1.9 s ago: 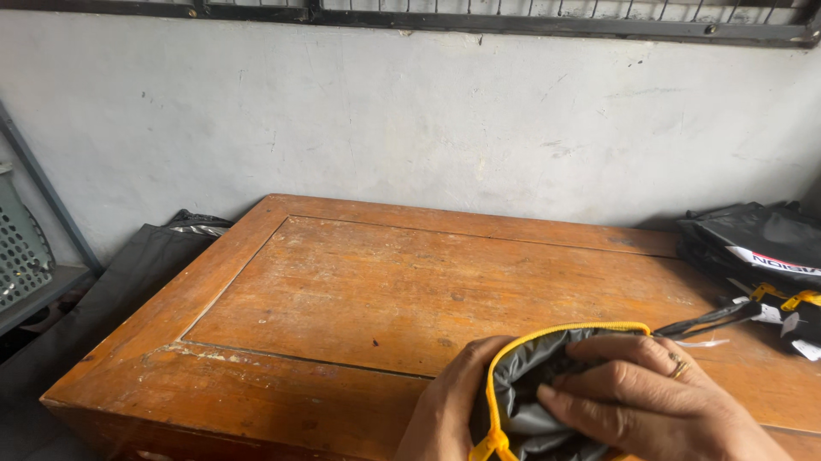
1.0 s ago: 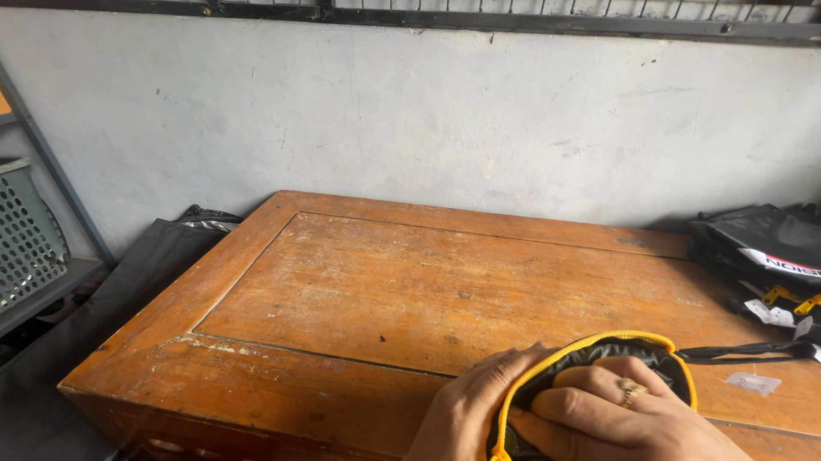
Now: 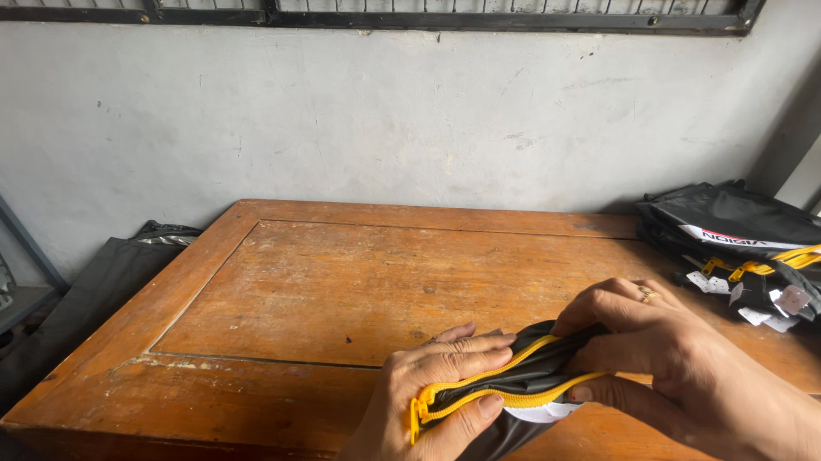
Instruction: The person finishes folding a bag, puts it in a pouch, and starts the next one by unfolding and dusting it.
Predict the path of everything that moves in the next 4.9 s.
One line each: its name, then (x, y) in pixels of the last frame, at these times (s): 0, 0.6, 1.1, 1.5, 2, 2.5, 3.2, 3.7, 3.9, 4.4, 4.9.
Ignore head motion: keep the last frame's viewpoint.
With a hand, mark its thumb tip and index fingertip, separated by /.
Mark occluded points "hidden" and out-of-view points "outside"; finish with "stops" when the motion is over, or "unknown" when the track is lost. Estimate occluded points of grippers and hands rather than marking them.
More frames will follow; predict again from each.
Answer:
black VISION pouch with yellow zipper: (520, 403) (512, 392) (497, 388) (498, 371) (538, 355) (536, 359) (523, 350) (509, 354) (490, 355) (491, 355) (522, 353)
folded black bag: (526, 373) (510, 353) (480, 351) (503, 330) (560, 314) (553, 314) (535, 310) (521, 291) (502, 282) (511, 274) (535, 303)
left hand: (501, 411)/(511, 362) (478, 388)/(457, 339) (467, 385)/(456, 345) (469, 361)/(462, 331) (434, 336)/(378, 313) (410, 325)/(425, 328) (452, 370)/(454, 373) (434, 377)/(438, 357) (425, 372)/(428, 353) (467, 387)/(435, 332) (495, 366)/(492, 351)
right hand: (584, 402)/(556, 389) (570, 381)/(532, 305) (546, 344)/(532, 349) (512, 377)/(504, 313) (455, 381)/(440, 373) (432, 366)/(452, 383) (447, 354)/(446, 352) (470, 319)/(480, 338) (486, 305)/(497, 319) (495, 305)/(498, 310) (499, 349)/(499, 354)

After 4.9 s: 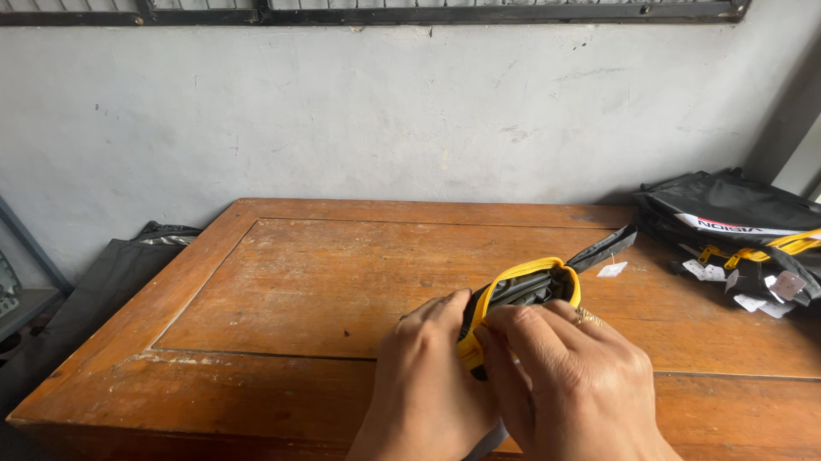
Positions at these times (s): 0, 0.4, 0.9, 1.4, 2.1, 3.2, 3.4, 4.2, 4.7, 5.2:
black VISION pouch with yellow zipper: (513, 339) (523, 349) (515, 346) (517, 350) (491, 349) (501, 372) (495, 351) (490, 368) stops
left hand: (488, 354)/(485, 339) (489, 362)/(482, 368) (519, 359)/(500, 346) (503, 345)/(487, 337) (454, 307)/(447, 313) (490, 442)/(480, 364) (478, 428)/(474, 350) (495, 354)/(486, 298) (495, 396)/(483, 326) (516, 407)/(494, 322)
right hand: (489, 335)/(490, 340) (480, 363)/(492, 361) (524, 315)/(523, 321) (582, 253)/(585, 258) (557, 381)/(533, 302) (554, 439)/(527, 398) (550, 426)/(527, 397) (491, 402)/(489, 313) (489, 442)/(500, 331) (503, 391)/(507, 317)

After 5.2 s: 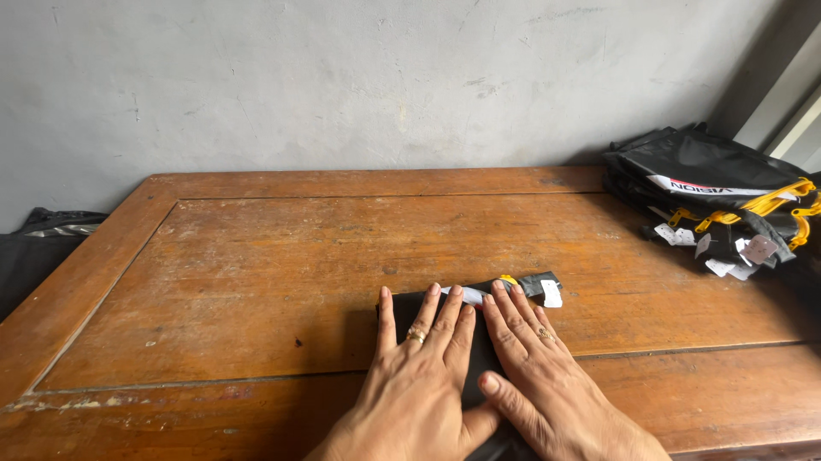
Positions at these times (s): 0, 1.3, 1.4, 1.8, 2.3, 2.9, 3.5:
black VISION pouch with yellow zipper: (472, 371) (462, 392) (496, 429) outside outside outside outside
left hand: (500, 408)/(471, 312) (513, 438)/(479, 359) (541, 453)/(511, 381) outside outside outside outside
right hand: (485, 393)/(486, 306) (598, 437)/(532, 355) (638, 456)/(546, 375) outside outside outside outside

